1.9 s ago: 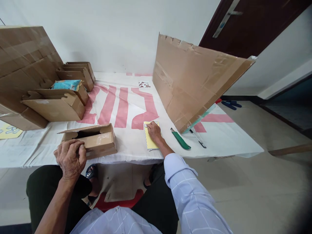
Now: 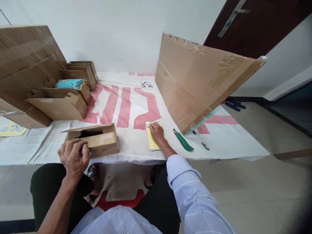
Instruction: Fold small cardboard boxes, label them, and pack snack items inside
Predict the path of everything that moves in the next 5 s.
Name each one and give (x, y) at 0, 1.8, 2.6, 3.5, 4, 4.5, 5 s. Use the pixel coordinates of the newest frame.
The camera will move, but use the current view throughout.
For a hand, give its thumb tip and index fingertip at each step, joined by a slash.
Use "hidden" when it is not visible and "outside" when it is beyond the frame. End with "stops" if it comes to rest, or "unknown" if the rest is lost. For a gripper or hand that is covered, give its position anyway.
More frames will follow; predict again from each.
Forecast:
small cardboard box: (94, 140) (93, 142) (94, 141) (97, 144) (90, 147) (96, 145) (93, 150)
left hand: (85, 144)/(88, 144) (85, 150)/(85, 146) (86, 145)/(87, 144) (78, 146)/(77, 139) (59, 150)/(68, 157) (86, 150)/(90, 135) (83, 154)/(81, 137)
right hand: (151, 126)/(148, 128) (149, 130)/(146, 131) (151, 129)/(149, 128) (115, 149)/(119, 131) (119, 147)/(115, 146) (117, 153)/(104, 146) (115, 160)/(115, 142)

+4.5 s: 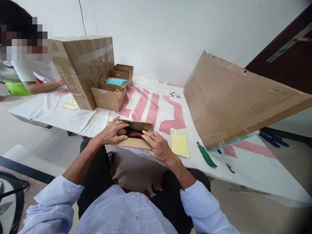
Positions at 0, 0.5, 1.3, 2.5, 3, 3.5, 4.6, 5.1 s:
red snack bag: (136, 135) (136, 135) (133, 138) (147, 110) (143, 109) (141, 97) (145, 94) (130, 96)
left hand: (127, 137)/(129, 127) (125, 139)/(127, 126) (128, 144)/(123, 122) (138, 109)/(134, 105) (134, 106)/(132, 106) (133, 98)/(130, 99) (138, 101)/(136, 93) (123, 107)/(119, 97)
right hand: (149, 147)/(140, 138) (149, 152)/(151, 138) (142, 137)/(143, 137) (169, 112)/(155, 111) (156, 112)/(152, 109) (156, 106)/(153, 104) (157, 101)/(157, 102) (149, 135)/(147, 134)

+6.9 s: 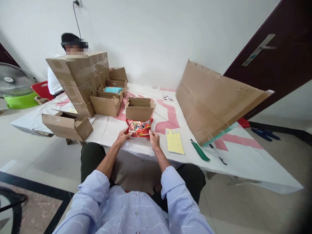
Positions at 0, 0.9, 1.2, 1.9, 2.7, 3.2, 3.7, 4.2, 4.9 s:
small cardboard box: (139, 109) (139, 109) (139, 109) (139, 109) (139, 109) (139, 109) (139, 109) (139, 109) (139, 117)
red snack bag: (139, 128) (140, 121) (139, 124) (115, 118) (108, 111) (114, 104) (118, 98) (125, 96) (129, 96)
left hand: (134, 133)/(133, 128) (132, 127)/(131, 118) (130, 131)/(129, 123) (110, 122)/(108, 119) (115, 121)/(104, 114) (117, 112)/(106, 107) (121, 106)/(111, 100) (122, 95)/(121, 97) (127, 122)/(131, 121)
right hand: (149, 129)/(147, 131) (151, 124)/(150, 124) (150, 129)/(150, 128) (124, 126)/(124, 123) (145, 142)/(142, 142) stops

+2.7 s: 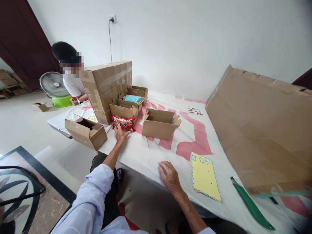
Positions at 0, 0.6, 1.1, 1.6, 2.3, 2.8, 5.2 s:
small cardboard box: (160, 124) (160, 124) (160, 124) (160, 124) (157, 134) (139, 120) (127, 108)
red snack bag: (123, 124) (129, 116) (133, 109) (139, 109) (143, 110) stops
left hand: (129, 132)/(119, 124) (133, 123)/(123, 116) (138, 116)/(129, 109) (141, 106)/(139, 107) (142, 137)/(147, 137) (125, 120)/(130, 119) (94, 124)/(98, 122)

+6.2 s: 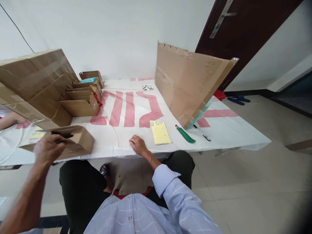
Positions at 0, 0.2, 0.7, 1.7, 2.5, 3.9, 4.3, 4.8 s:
small cardboard box: (66, 143) (93, 136) (106, 134) (108, 134) stops
left hand: (66, 144)/(68, 140) (95, 138)/(100, 132) (90, 139)/(91, 132) (92, 146)/(95, 149) (95, 144)/(100, 140) (94, 139)/(98, 139) (94, 139)/(97, 140) (93, 139)/(97, 132)
right hand: (131, 142)/(129, 144) (131, 142)/(129, 144) (136, 144)/(133, 145) (127, 139)/(124, 134) (122, 135)/(119, 132) (108, 134)/(108, 135) (109, 132)/(112, 135) (108, 132)/(110, 133)

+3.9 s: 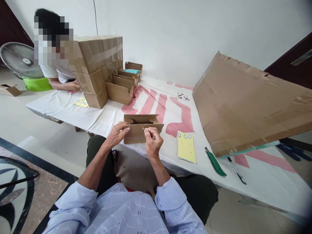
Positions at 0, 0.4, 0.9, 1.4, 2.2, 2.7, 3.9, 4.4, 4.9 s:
left hand: (129, 128)/(131, 129) (129, 128)/(130, 130) (128, 128)/(133, 123) (139, 132)/(143, 129) (138, 131)/(139, 130) (138, 128)/(139, 127) (135, 127)/(135, 130) (134, 134)/(132, 126) (131, 137)/(129, 123)
right hand: (145, 129)/(143, 131) (150, 129)/(149, 132) (147, 128)/(146, 129) (146, 132)/(144, 133) (145, 132)/(143, 131) (144, 132)/(142, 130) (149, 138)/(145, 135) (153, 141)/(147, 139) (148, 150)/(146, 145)

